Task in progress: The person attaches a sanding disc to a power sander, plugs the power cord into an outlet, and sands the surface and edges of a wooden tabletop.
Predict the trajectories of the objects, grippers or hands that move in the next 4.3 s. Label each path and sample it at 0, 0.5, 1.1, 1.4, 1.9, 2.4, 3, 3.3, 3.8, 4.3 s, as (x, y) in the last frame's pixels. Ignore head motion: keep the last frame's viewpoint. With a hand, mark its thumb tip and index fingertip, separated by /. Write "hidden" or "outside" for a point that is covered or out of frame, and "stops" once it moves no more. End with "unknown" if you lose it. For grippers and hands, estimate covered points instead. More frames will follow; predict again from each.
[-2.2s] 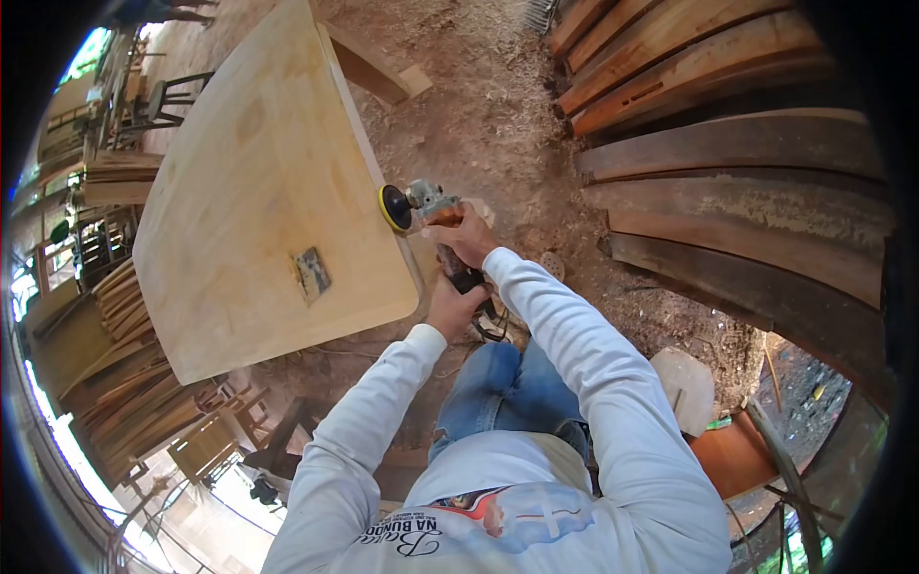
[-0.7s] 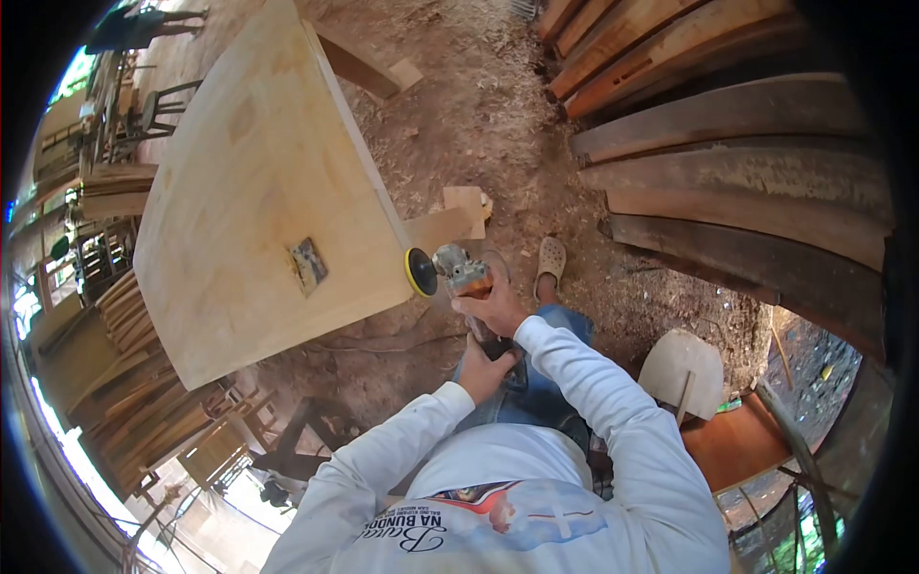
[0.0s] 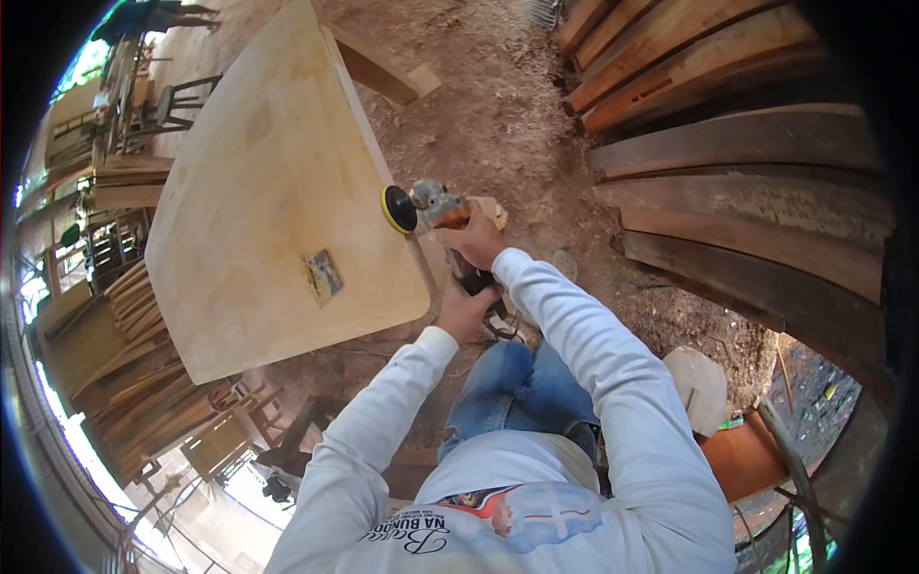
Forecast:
orange and grey power sander with yellow disc: (447, 217) (467, 264) (490, 311) (478, 281) (450, 214) (469, 268) (481, 321) (470, 350) (491, 318) (494, 301)
left hand: (499, 287)/(483, 265) (516, 329)/(497, 307) (530, 376)/(508, 350) (522, 350)/(497, 326) (499, 284)/(479, 270) (519, 332)/(499, 309) (509, 390)/(487, 364) (472, 416)/(455, 385) (511, 392)/(496, 364) (532, 376)/(515, 348)
right hand: (432, 235)/(453, 210) (453, 286)/(469, 250) (479, 328)/(495, 300) (464, 302)/(478, 273) (436, 233)/(451, 212) (457, 288)/(472, 258) (466, 342)/(482, 312) (452, 367)/(469, 345) (478, 332)/(480, 318) (484, 321)/(489, 304)

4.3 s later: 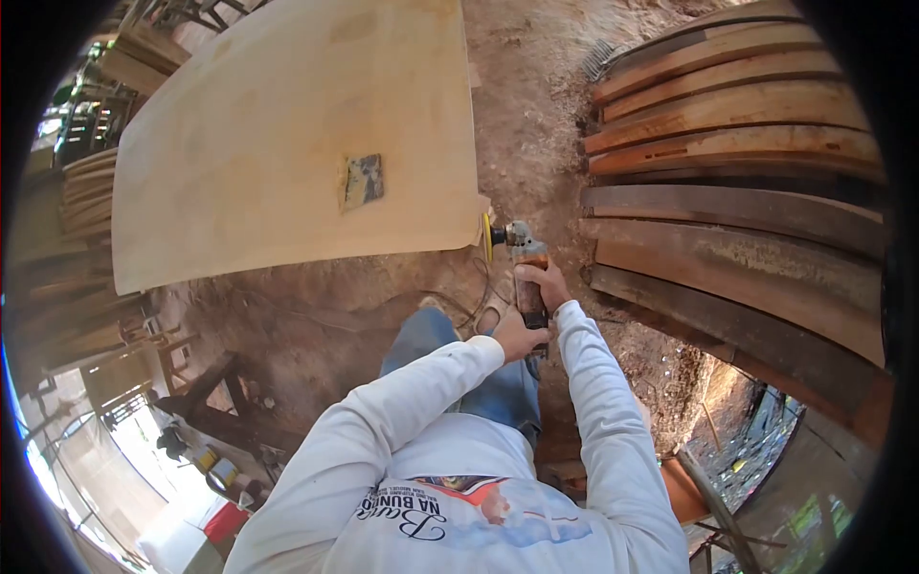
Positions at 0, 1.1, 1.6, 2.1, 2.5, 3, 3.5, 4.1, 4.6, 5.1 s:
orange and grey power sander with yellow disc: (528, 257) (521, 270) (517, 273) (514, 275) (509, 279) (499, 288) (484, 294) (488, 292) (500, 287) (509, 279)
left hand: (548, 334)/(529, 309) (522, 348)/(515, 329) (514, 348)/(505, 325) (505, 353)/(499, 330) (498, 359)/(492, 331) (484, 369)/(472, 337) (447, 366)/(436, 332) (452, 366)/(439, 335) (479, 367)/(461, 334) (500, 360)/(479, 332)
right hand: (519, 270)/(520, 260) (508, 281)/(508, 273) (504, 282)/(506, 274) (500, 285)/(504, 278) (495, 290)/(498, 283) (486, 296)/(491, 288) (469, 299)/(470, 292) (472, 295)/(473, 290) (486, 293)/(485, 288) (495, 287)/(498, 281)

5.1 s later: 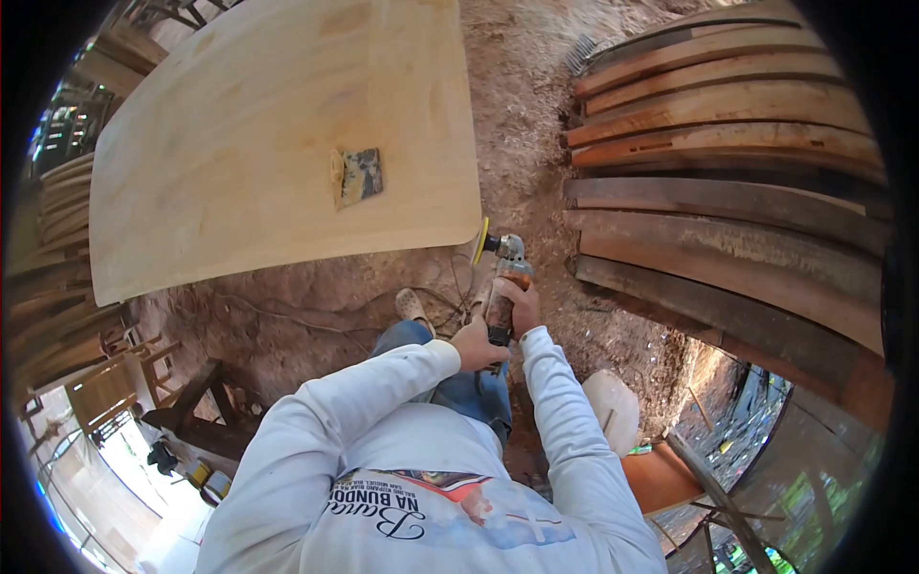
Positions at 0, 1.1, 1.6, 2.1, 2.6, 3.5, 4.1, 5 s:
orange and grey power sander with yellow disc: (511, 273) (527, 238) (526, 245) (518, 266) (507, 278) (471, 293) (444, 291) (451, 291)
left hand: (505, 354)/(480, 327) (547, 315)/(515, 298) (546, 324)/(515, 307) (522, 346)/(504, 320) (486, 354)/(476, 322) (420, 355)/(414, 317) (374, 329)/(380, 295) (382, 330)/(387, 296)
right hand: (500, 282)/(501, 275) (519, 249)/(517, 246) (517, 260)/(516, 253) (508, 277)/(510, 270) (492, 285)/(496, 279) (456, 293)/(458, 288) (429, 285)/(433, 280) (432, 287)/(450, 281)

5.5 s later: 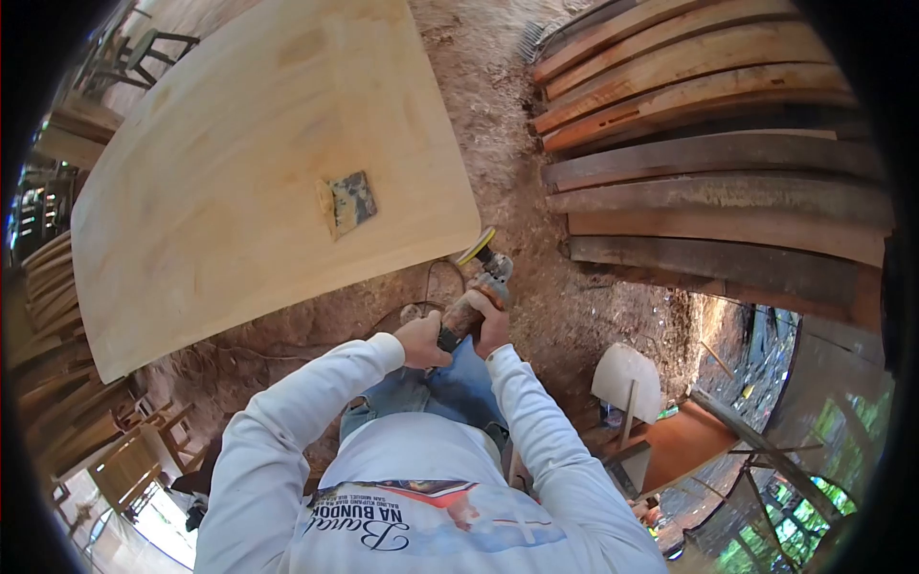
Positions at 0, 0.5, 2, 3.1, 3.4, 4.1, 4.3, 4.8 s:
orange and grey power sander with yellow disc: (487, 290) (510, 275) (534, 251) (549, 224) (568, 210) (539, 212) (533, 205) (487, 89)
left hand: (449, 359)/(433, 326) (499, 355)/(472, 330) (565, 324)/(530, 307) (562, 310)/(529, 290) (579, 305)/(549, 275) (518, 363)/(504, 375) (524, 349)/(509, 360) (529, 296)/(520, 314)
right hand: (474, 296)/(473, 288) (499, 286)/(496, 276) (530, 264)/(526, 256) (546, 240)/(533, 237) (562, 233)/(553, 222) (556, 225)/(535, 199) (550, 215)/(530, 190) (506, 97)/(487, 76)

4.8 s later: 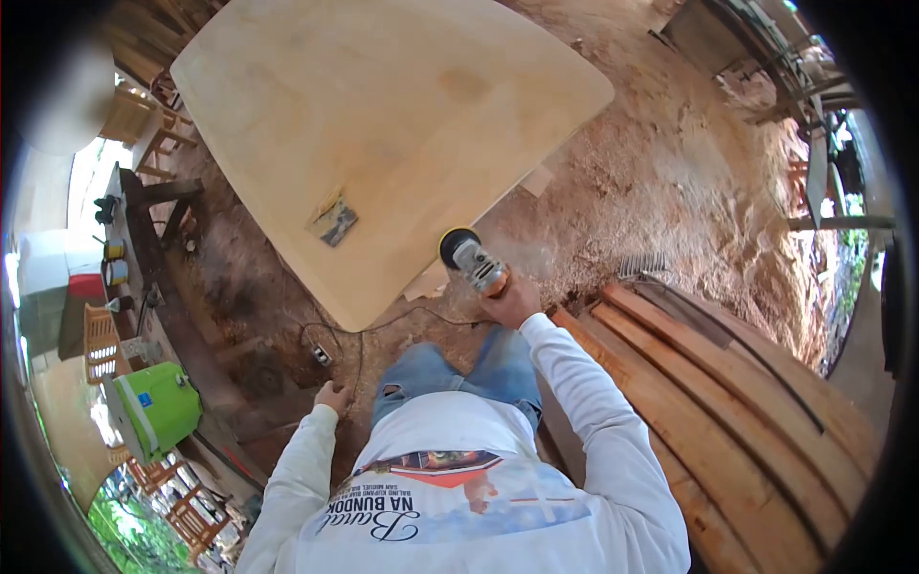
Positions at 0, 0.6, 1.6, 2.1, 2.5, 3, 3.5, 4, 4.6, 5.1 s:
orange and grey power sander with yellow disc: (485, 274) (617, 148) (530, 232) (386, 371) (468, 317) (439, 320) (457, 295) (494, 256) (432, 312) (440, 304)
left hand: (352, 389)/(341, 388) (409, 373)/(395, 376) (388, 387)/(380, 390) (358, 431)/(351, 429) (323, 339)/(319, 330) (415, 208)/(398, 175) (410, 216)/(396, 168) stops
right hand: (485, 294)/(501, 267) (610, 161)/(618, 150) (518, 252)/(529, 231) (395, 384)/(395, 358) (449, 332)/(455, 321) (424, 323)/(424, 316) (441, 299)/(442, 292) (480, 258)/(479, 254) (414, 315)/(419, 309) (420, 310)/(428, 300)

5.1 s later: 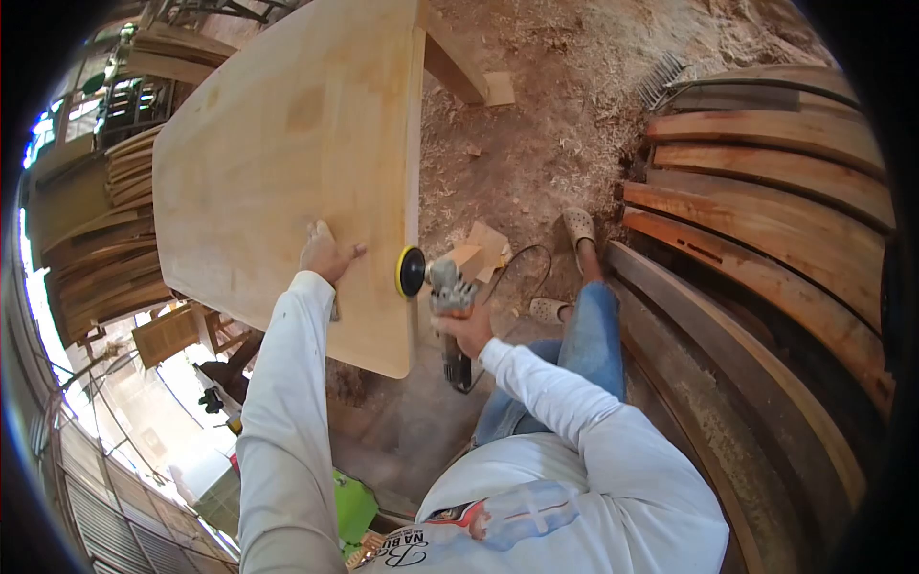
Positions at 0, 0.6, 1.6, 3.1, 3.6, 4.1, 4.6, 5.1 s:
orange and grey power sander with yellow disc: (452, 300) (455, 252) (458, 291) (456, 324) (456, 303) (460, 292) (502, 264) (473, 305)
left hand: (364, 249)/(320, 223) (362, 248)/(325, 225) (363, 248)/(325, 227) (364, 249)/(322, 223) (365, 248)/(321, 224) (363, 249)/(317, 221) (363, 250)/(320, 227) (489, 368)/(461, 346)
right hand: (435, 322)/(438, 305) (439, 278)/(440, 261) (442, 311)/(443, 296) (442, 341)/(444, 329) (439, 323)/(441, 314) (442, 307)/(443, 299) (483, 274)/(485, 264) (461, 326)/(461, 309)

